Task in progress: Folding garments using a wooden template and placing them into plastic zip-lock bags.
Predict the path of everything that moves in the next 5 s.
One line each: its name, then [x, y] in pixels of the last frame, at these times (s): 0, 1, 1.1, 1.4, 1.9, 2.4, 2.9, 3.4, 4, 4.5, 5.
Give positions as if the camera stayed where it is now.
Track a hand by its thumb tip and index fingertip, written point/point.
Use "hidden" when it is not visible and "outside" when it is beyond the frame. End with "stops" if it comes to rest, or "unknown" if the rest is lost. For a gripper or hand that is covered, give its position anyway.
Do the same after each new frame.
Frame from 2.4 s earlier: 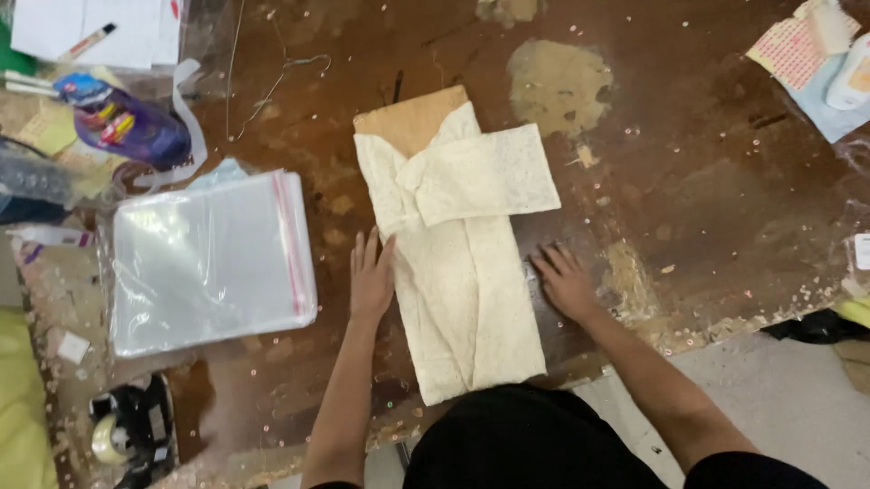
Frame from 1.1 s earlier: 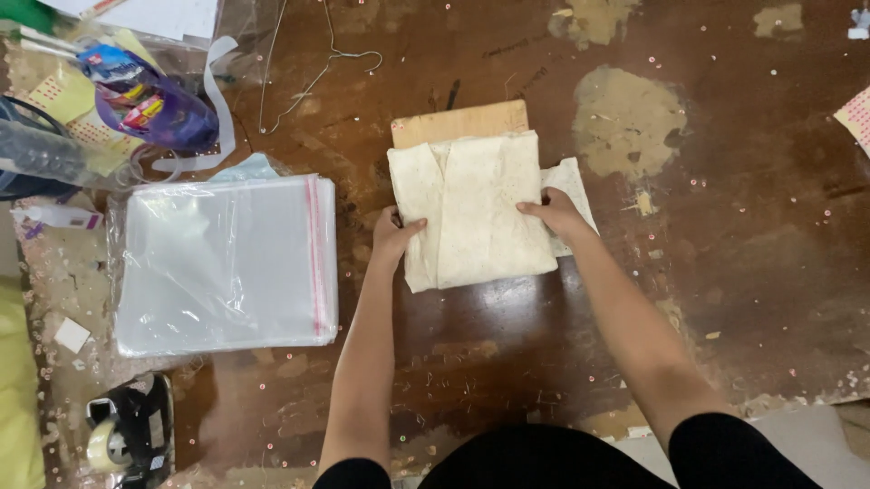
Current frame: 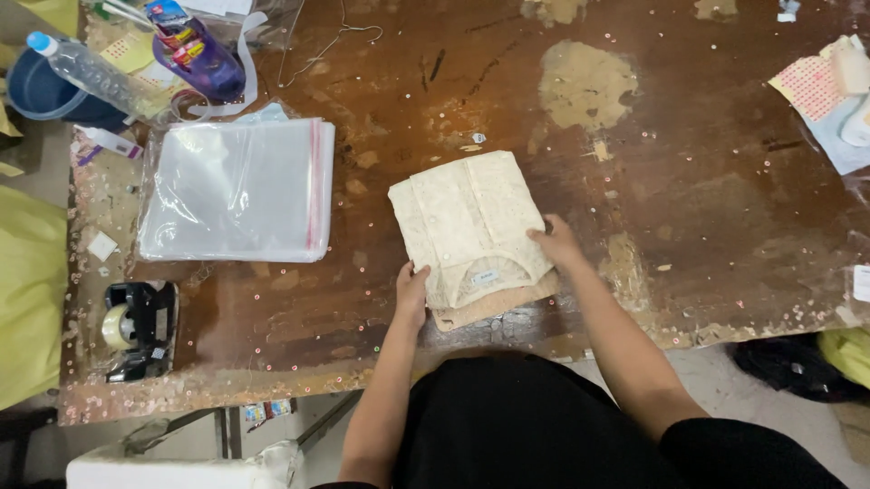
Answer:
cream lace garment: [469, 228] [466, 227] [466, 226] [466, 228] [470, 228] [468, 228] [468, 227] [468, 221] [470, 247] [475, 259] [477, 226]
wooden template board: [492, 299] [494, 305] [494, 303] [495, 306] [483, 311] [497, 305] [496, 304] [518, 329] [606, 151] stops
left hand: [428, 264]/[417, 260] [486, 251]/[492, 227] [486, 251]/[492, 228] [487, 253]/[492, 228] [491, 253]/[497, 230] [491, 251]/[498, 230] [495, 248]/[497, 229] [493, 241]/[497, 223] [489, 268]/[492, 250] [444, 272]/[404, 272] [500, 278]/[498, 243]
right hand: [524, 232]/[541, 219] [529, 319]/[545, 302] [511, 309]/[526, 299] [526, 318]/[521, 318] [511, 275]/[502, 284] [515, 350]/[516, 344] [496, 336]/[492, 339] [535, 371]/[530, 375] [598, 258]/[606, 258] [503, 234]/[516, 213] [459, 236]/[486, 221]

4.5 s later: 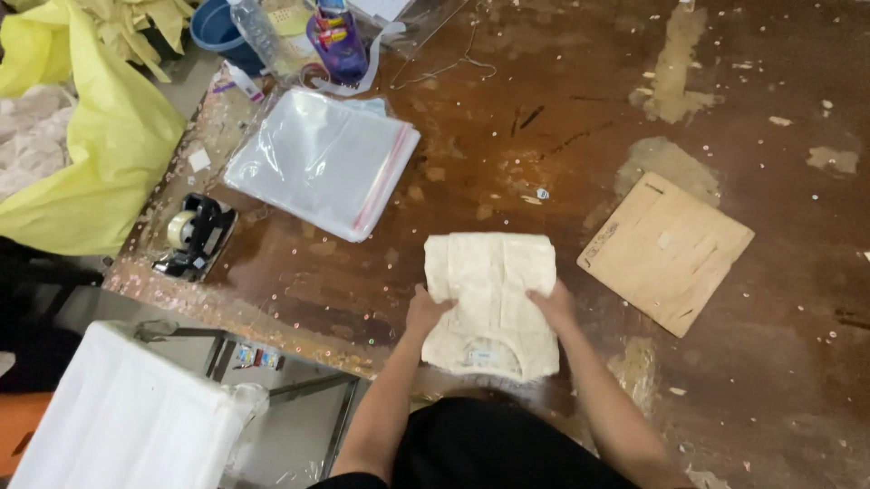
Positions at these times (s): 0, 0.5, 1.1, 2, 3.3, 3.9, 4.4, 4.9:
cream lace garment: [491, 302] [504, 271] [449, 246] [444, 241] [514, 358] [517, 329] [505, 323] [500, 318]
clear plastic bag: hidden hidden [302, 154] [320, 148] [539, 264] [512, 241] [489, 234] [504, 272]
left hand: [458, 301]/[424, 287] [504, 326]/[516, 294] [377, 215]/[377, 201] [379, 205]/[389, 194] [541, 300]/[558, 310] [519, 333]/[538, 326] [515, 350]/[534, 337] [459, 267]/[453, 257]
right hand: [525, 289]/[546, 276] [483, 273]/[515, 271] [435, 245]/[461, 244] [433, 246]/[460, 236] [517, 378]/[524, 350] [503, 345]/[520, 335] [507, 328]/[515, 328] [496, 310]/[522, 298]

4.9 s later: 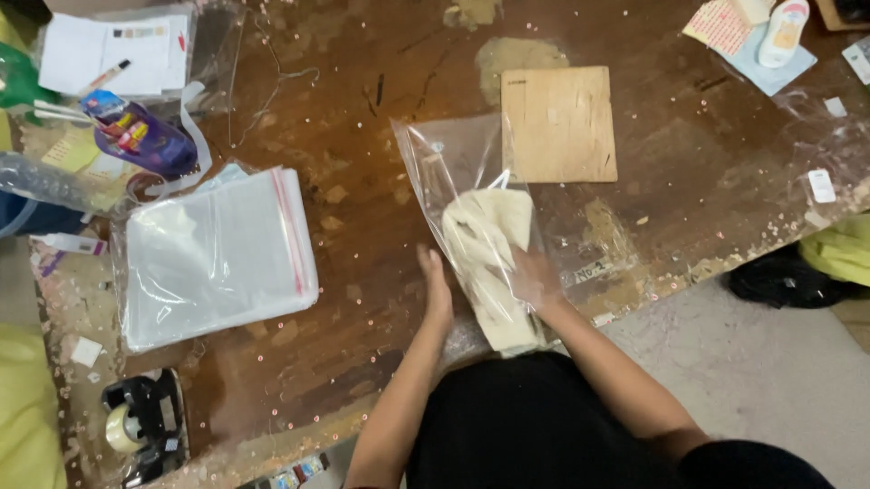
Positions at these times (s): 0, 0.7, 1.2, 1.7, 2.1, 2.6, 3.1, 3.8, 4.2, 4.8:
cream lace garment: [495, 265] [464, 254] [480, 247] [488, 260] [487, 268] [489, 262] [467, 241] [482, 232] [443, 209] [433, 215]
clear plastic bag: [473, 224] [451, 227] [473, 225] [474, 241] [472, 245] [478, 244] [459, 227] [472, 213] [447, 201] [441, 213]
left hand: [430, 250]/[415, 247] [473, 287]/[455, 254] [513, 298]/[523, 281] [469, 248]/[456, 224] [466, 252]/[454, 231] [513, 287]/[508, 252] [496, 313]/[501, 292] [517, 305]/[531, 281] [503, 290]/[516, 268] [438, 259]/[413, 258]
right hand: [487, 260]/[498, 235] [462, 293]/[466, 249] [462, 273]/[458, 243] [491, 291]/[497, 268] [503, 295]/[512, 263] [505, 316]/[514, 271] [486, 298]/[475, 272] [490, 302]/[485, 292] [445, 266]/[434, 235] [481, 230]/[495, 202]

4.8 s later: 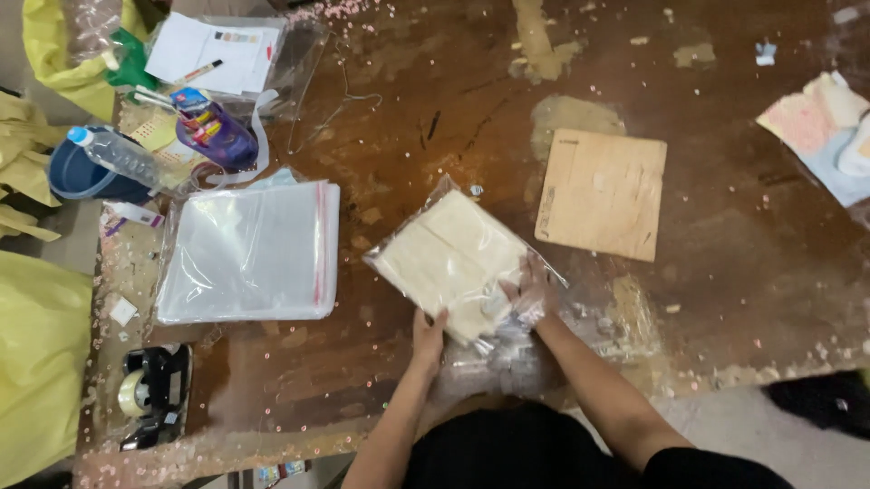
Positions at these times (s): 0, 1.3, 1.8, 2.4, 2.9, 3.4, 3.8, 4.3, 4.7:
cream lace garment: [455, 262] [480, 268] [472, 262] [481, 260] [483, 259] [483, 260] [482, 262] [476, 261] [471, 264]
clear plastic bag: [462, 265] [476, 287] [474, 281] [478, 284] [471, 294] [474, 291] [472, 291] [467, 283] [463, 287]
left hand: [450, 308]/[427, 300] [506, 377]/[510, 369] [497, 415]/[505, 387] [441, 380]/[440, 372] [427, 382]/[433, 373] [437, 371]/[443, 370] [432, 369]/[444, 378] [406, 359]/[412, 357] [403, 386]/[414, 373]
right hand: [500, 286]/[520, 261] [495, 344]/[486, 321] [472, 334]/[473, 304] [452, 385]/[443, 376] [450, 382]/[444, 379] [449, 387]/[447, 380] [442, 389]/[438, 390] [720, 358]/[721, 363] [545, 374]/[535, 364]

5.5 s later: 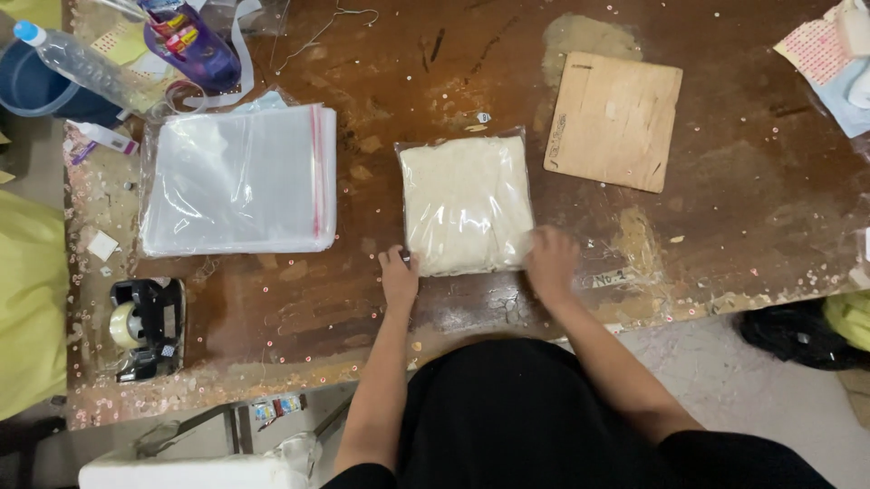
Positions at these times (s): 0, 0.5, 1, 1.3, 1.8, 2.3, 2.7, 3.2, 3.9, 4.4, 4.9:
cream lace garment: [465, 205] [505, 192] [493, 225] [555, 60] [547, 325] outside outside outside outside outside outside
clear plastic bag: [465, 202] [503, 186] [494, 201] [555, 33] hidden hidden hidden hidden hidden hidden hidden
left hand: [417, 257]/[403, 254] [538, 252]/[538, 240] [494, 228]/[498, 220] [478, 198]/[477, 188] [504, 257]/[505, 245] [582, 373]/[606, 357] outside outside outside outside outside
right hand: [527, 253]/[523, 238] [483, 278]/[488, 268] [480, 275]/[465, 262] [512, 98]/[520, 89] [526, 236]/[521, 218] [594, 366]/[600, 349] outside outside outside outside outside

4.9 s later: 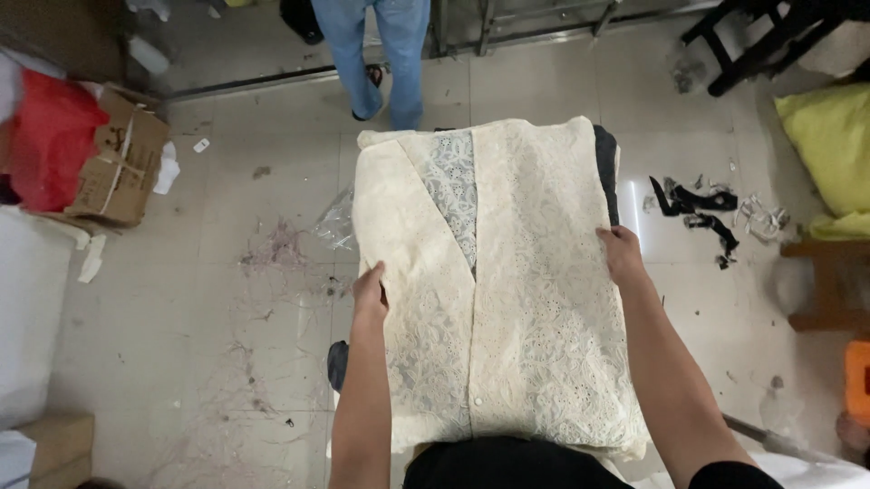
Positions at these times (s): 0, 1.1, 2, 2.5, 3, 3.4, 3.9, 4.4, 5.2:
cream lace garment: [489, 285] outside outside outside hidden outside outside outside outside
left hand: [383, 260]/[378, 269] outside outside unknown
right hand: [599, 236]/[603, 236] outside outside unknown

